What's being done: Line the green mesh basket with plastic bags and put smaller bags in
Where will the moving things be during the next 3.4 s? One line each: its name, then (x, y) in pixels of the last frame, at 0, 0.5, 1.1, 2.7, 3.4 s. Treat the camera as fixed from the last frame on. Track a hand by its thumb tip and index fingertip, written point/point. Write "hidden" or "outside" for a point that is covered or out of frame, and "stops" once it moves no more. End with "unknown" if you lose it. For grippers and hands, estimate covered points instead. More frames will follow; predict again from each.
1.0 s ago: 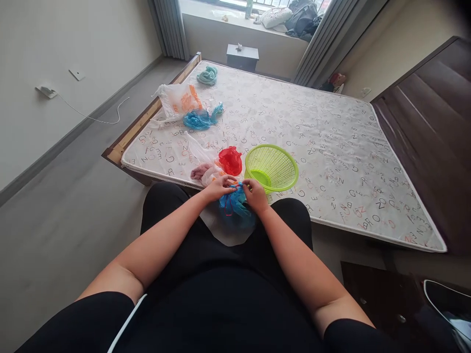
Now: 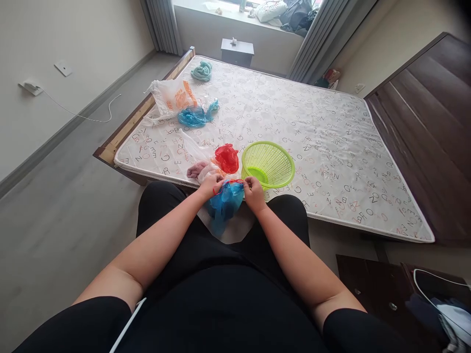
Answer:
blue plastic bag with red drawstring: (226, 202) (232, 208) (228, 207) (231, 199) (238, 208)
left hand: (227, 181)/(225, 183) (240, 191)/(238, 191) (231, 182)/(232, 184) (214, 163)/(215, 168) (229, 192)/(232, 184)
right hand: (244, 182)/(244, 183) (239, 184)/(241, 186) (240, 187)/(242, 190) (259, 182)/(257, 188) (260, 177)/(252, 185)

